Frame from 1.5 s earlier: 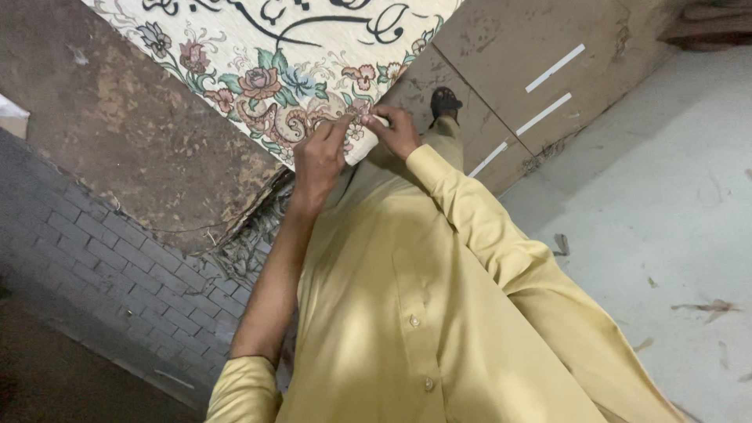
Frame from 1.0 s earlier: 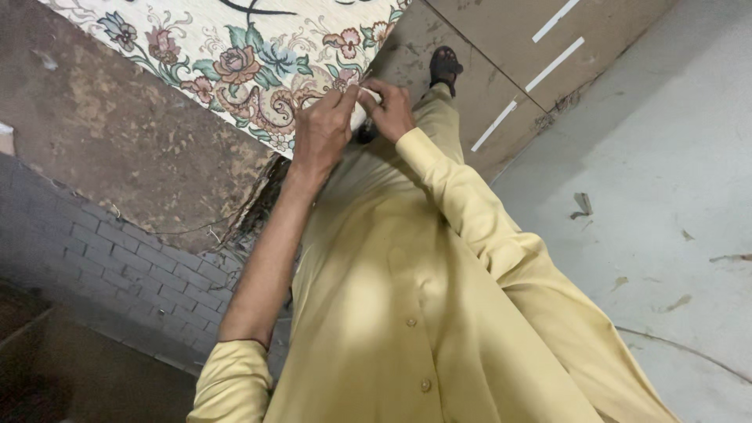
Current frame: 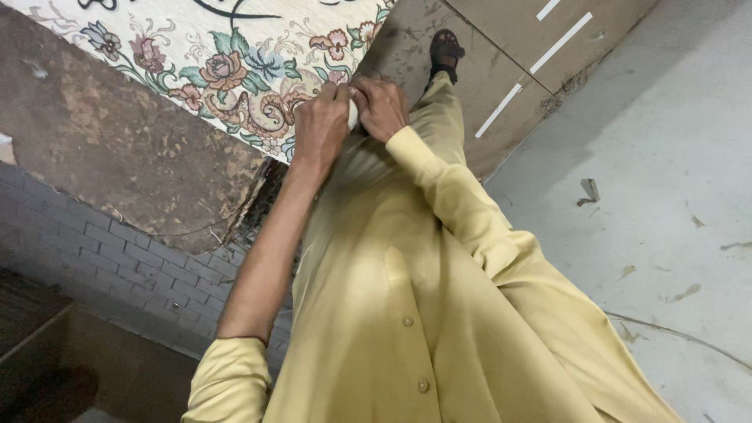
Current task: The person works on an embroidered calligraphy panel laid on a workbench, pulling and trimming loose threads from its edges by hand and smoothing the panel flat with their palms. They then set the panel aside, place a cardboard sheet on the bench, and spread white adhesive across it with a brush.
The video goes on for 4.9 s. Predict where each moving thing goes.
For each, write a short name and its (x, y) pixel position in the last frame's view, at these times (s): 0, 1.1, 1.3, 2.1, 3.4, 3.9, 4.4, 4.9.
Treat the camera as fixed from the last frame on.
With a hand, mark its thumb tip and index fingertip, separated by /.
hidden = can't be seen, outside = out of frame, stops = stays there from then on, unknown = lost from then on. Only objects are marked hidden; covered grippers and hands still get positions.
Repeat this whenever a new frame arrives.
embroidered floral calligraphy panel: (247, 47) (241, 54) (241, 61) (254, 66) (269, 46) (247, 14) (233, 0) (228, 35)
small metal blade: hidden (330, 117) (299, 114) (260, 76) (208, 36) (201, 32) (201, 26) (276, 70)
left hand: (336, 108)/(342, 92) (318, 133)/(328, 119) (286, 139)/(290, 122) (237, 79)/(244, 69) (201, 50)/(204, 47) (191, 44)/(197, 43) (188, 38)/(195, 36) (263, 91)/(263, 80)
right hand: (351, 87)/(350, 81) (347, 95)/(348, 91) (337, 109)/(347, 87) (310, 78)/(342, 30) (306, 41)/outside unknown

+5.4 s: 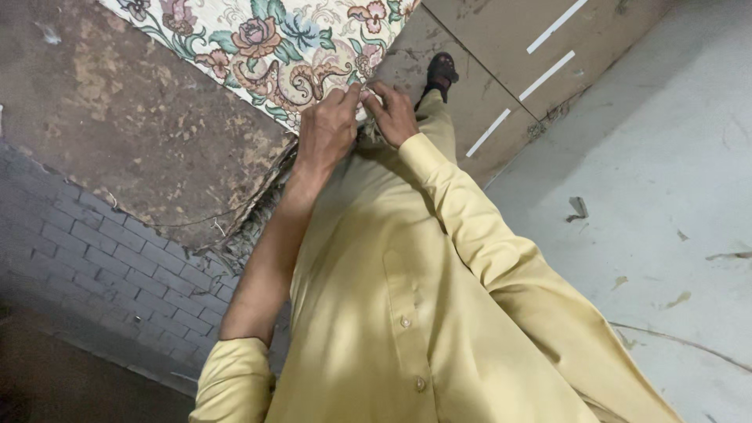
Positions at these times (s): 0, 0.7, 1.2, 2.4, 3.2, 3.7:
embroidered floral calligraphy panel: (276, 41) (286, 37) (287, 42) (288, 42) (280, 58) (280, 58)
small metal blade: hidden hidden hidden (355, 106) (348, 118) (293, 149)
small floral fabric scrap: hidden hidden hidden (363, 109) (388, 88) (363, 146)
left hand: (353, 101)/(360, 85) (356, 99)/(362, 89) (354, 108)/(357, 97) (336, 131)/(342, 116) (332, 144)/(339, 130) (280, 159)/(280, 147)
right hand: (362, 93)/(362, 88) (370, 91)/(366, 81) (365, 89)/(364, 88) (365, 93)/(364, 88) (400, 76)/(402, 77) (351, 122)/(352, 105)

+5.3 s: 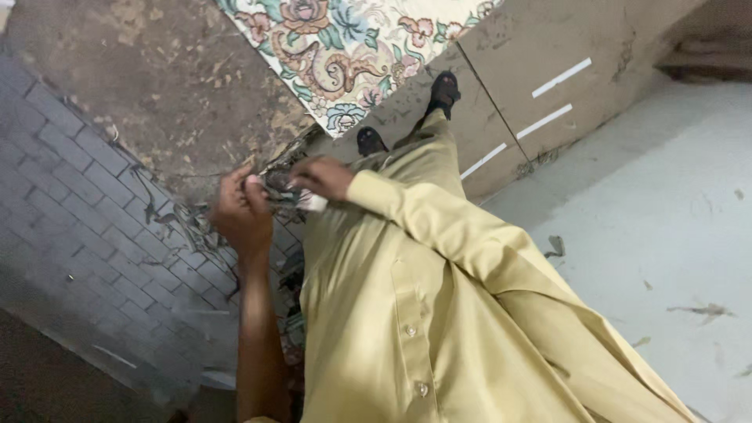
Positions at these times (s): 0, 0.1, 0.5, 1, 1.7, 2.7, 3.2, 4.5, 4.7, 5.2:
embroidered floral calligraphy panel: (353, 41) (353, 41) (353, 41) outside outside outside outside outside outside outside
small metal blade: (273, 184) (239, 178) (74, 147) hidden hidden (169, 81) stops
small floral fabric scrap: (309, 201) (280, 215) (136, 283) hidden hidden hidden hidden hidden hidden hidden
left hand: (248, 176)/(248, 168) (202, 199)/(202, 192) (117, 189)/(99, 177) (436, 64)/(389, 25) (411, 4)/outside (357, 21)/(301, 10) (373, 16)/(319, 2) outside outside outside
right hand: (286, 179)/(288, 180) (225, 214)/(223, 224) (269, 255)/(249, 253) (423, 10)/outside (426, 9)/outside (394, 33)/outside outside outside outside outside

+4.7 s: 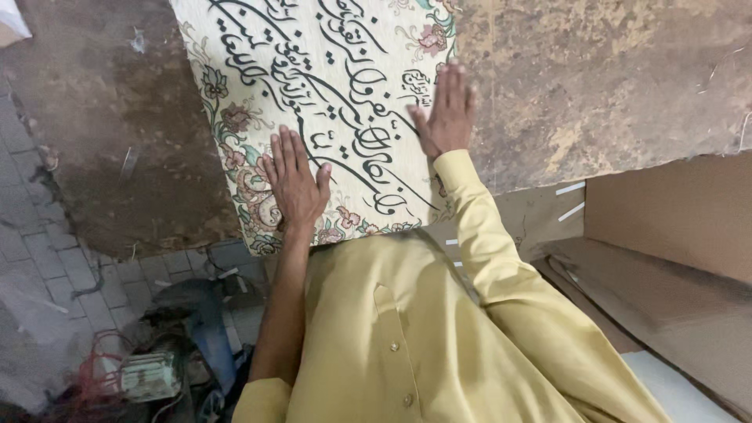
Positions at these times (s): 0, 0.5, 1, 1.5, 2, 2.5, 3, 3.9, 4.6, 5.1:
embroidered floral calligraphy panel: (327, 100) (325, 75) (325, 50) (322, 42) (327, 55) (324, 60) (330, 62) outside outside outside
left hand: (327, 163)/(291, 133) (301, 123)/(258, 92) (288, 63)/(240, 28) outside outside outside (354, 238)/(333, 243) outside outside outside
right hand: (412, 106)/(450, 68) (379, 106)/(404, 58) (380, 103)/(408, 56) (381, 106)/(409, 59) outside outside outside outside outside outside

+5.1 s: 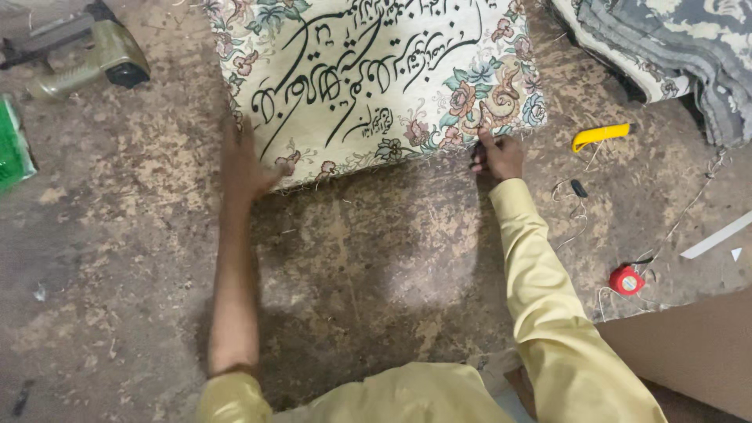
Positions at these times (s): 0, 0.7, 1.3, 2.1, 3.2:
left hand: (289, 161)/(236, 110) (280, 200)/(245, 143) (306, 198)/(261, 146) (302, 196)/(250, 150) outside
right hand: (481, 129)/(490, 141) (402, 158)/(415, 123) (342, 172)/(349, 121) (499, 140)/(545, 103) (379, 255)/(378, 220)

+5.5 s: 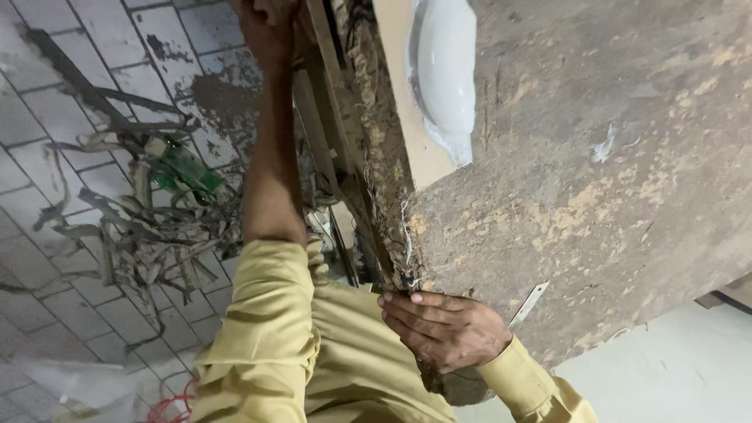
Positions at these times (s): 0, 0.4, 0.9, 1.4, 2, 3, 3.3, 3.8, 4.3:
brown cardboard sheet: hidden hidden (91, 115) outside outside outside outside stops
spreader card with white adhesive: (432, 82) (432, 82) (432, 82) (432, 82) (432, 82) (432, 82) (421, 62) (465, 41) outside
left hand: outside outside (144, 225)/(97, 205) outside (542, 338)/(508, 327) (493, 298)/(470, 289) (326, 111)/(319, 109) (363, 78)/(360, 75) (709, 178)/(747, 158)
right hand: (415, 334)/(386, 311) (417, 339)/(392, 310) (397, 335)/(376, 292) outside outside (745, 191)/outside (705, 245)/(746, 211) (697, 243)/(741, 210) (724, 248)/outside

